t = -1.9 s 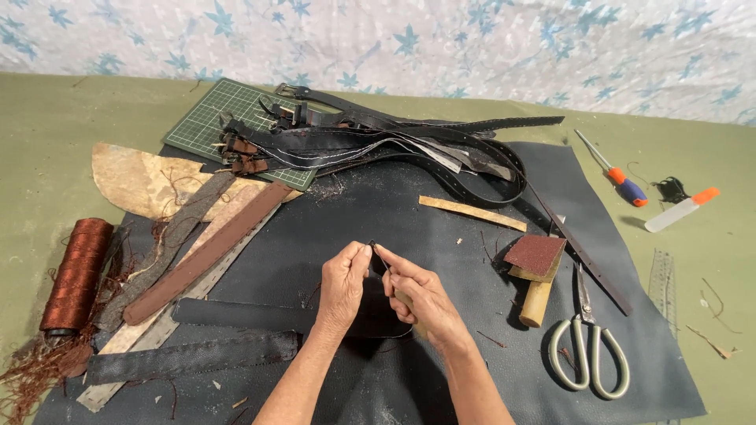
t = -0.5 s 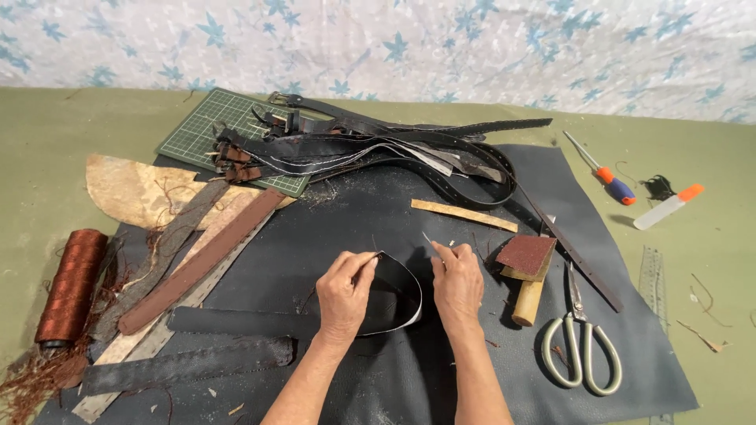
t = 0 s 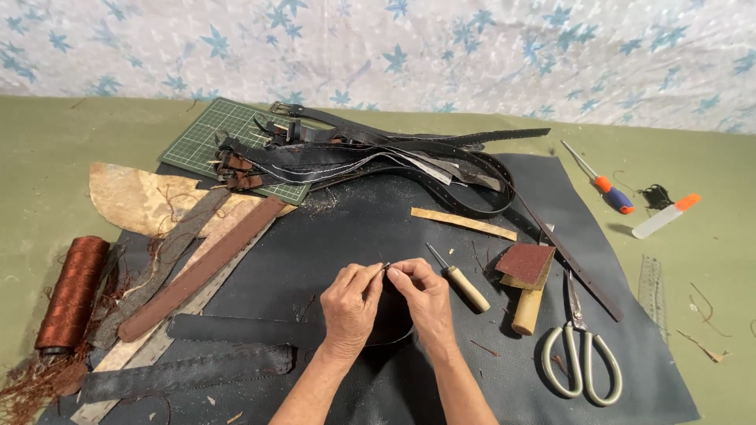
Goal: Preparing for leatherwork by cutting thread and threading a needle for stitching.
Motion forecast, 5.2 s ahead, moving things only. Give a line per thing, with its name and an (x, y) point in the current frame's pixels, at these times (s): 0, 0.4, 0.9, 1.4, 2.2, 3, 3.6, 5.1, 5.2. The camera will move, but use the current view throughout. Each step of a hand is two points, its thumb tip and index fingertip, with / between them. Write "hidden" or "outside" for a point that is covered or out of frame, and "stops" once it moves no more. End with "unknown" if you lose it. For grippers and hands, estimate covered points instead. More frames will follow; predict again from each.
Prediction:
left hand: (379, 269)/(380, 265) (380, 269)/(381, 264) (379, 268)/(379, 262) (379, 270)/(379, 270) (390, 276)/(389, 281) (386, 275)/(386, 265) (381, 272)/(381, 267) (385, 279)/(384, 282) (384, 278)/(385, 281)
right hand: (391, 271)/(387, 274) (392, 272)/(393, 279) (393, 271)/(392, 279) (396, 270)/(394, 273) (392, 272)/(392, 277) (409, 261)/(402, 256) (381, 274)/(384, 276) (388, 275)/(391, 273) (388, 275)/(391, 274)

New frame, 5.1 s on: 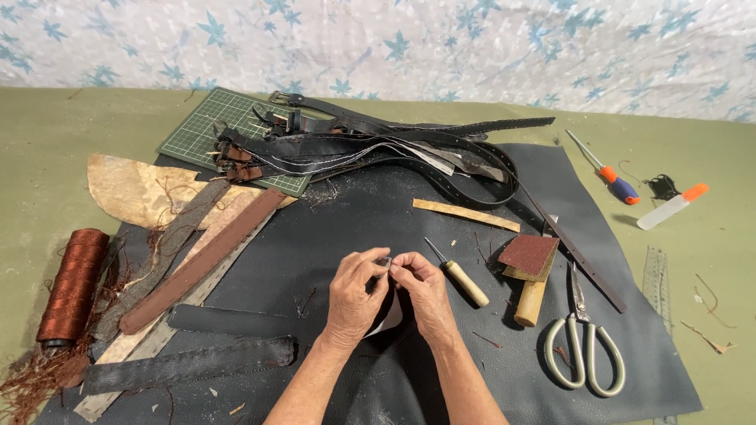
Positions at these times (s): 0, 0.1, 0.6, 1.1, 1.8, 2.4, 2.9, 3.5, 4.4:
left hand: (386, 271)/(385, 274) (385, 270)/(386, 273) (381, 264)/(383, 269) (370, 259)/(369, 256) (382, 266)/(383, 269) (390, 271)/(388, 274) (384, 263)/(384, 244) (373, 259)/(366, 238) (372, 259)/(368, 239)
right hand: (390, 267)/(392, 265) (389, 267)/(392, 266) (390, 270)/(391, 272) (401, 261)/(407, 250) (390, 261)/(390, 261) (391, 265)/(391, 267) (390, 266)/(389, 268) (383, 267)/(385, 270) (398, 268)/(407, 253)

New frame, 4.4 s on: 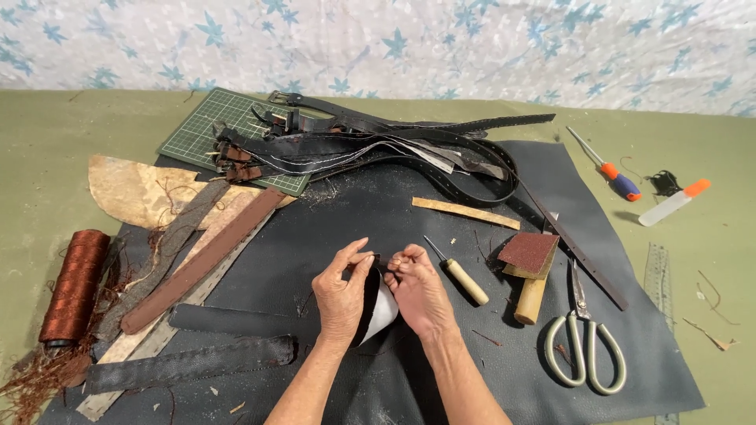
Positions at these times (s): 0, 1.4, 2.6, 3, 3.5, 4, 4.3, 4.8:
left hand: (372, 257)/(368, 238) (365, 250)/(362, 258) (349, 246)/(365, 253) (375, 255)/(371, 241) (378, 260)/(379, 258) stops
right hand: (398, 266)/(407, 252) (415, 248)/(409, 235) (387, 262)/(387, 261) (383, 264)/(383, 265) (379, 266)/(387, 244) (405, 251)/(406, 249) (418, 249)/(419, 246) (421, 248)/(419, 249)

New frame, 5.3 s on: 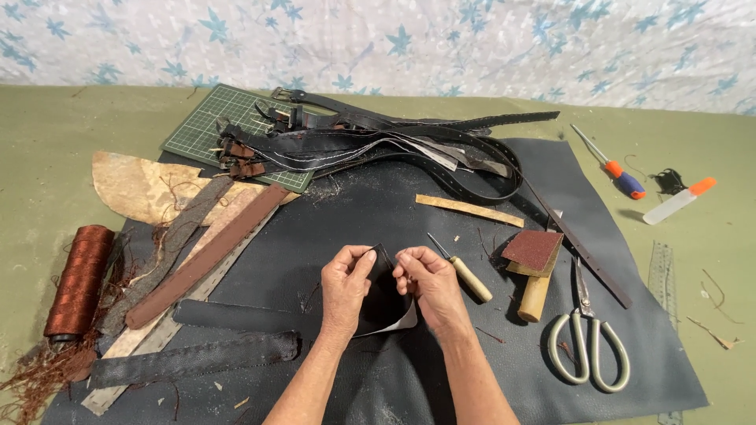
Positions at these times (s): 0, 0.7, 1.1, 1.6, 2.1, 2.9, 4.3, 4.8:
wooden-handled awl: (461, 268) (461, 268) (461, 268) (461, 268) (461, 268) (461, 268) (461, 268) (425, 243)
left hand: (373, 255)/(378, 250) (409, 243)/(416, 243) (388, 254)/(394, 252) (398, 261)/(392, 253) (390, 261)/(379, 244) (390, 260)/(387, 261) (380, 256)/(382, 256) (365, 248)/(369, 248)
right hand: (402, 255)/(398, 254) (436, 244)/(433, 242) (407, 254)/(402, 250) (402, 257)/(396, 255) (400, 255)/(397, 259) (397, 257)/(393, 258) (437, 248)/(443, 234) (422, 259)/(419, 237)

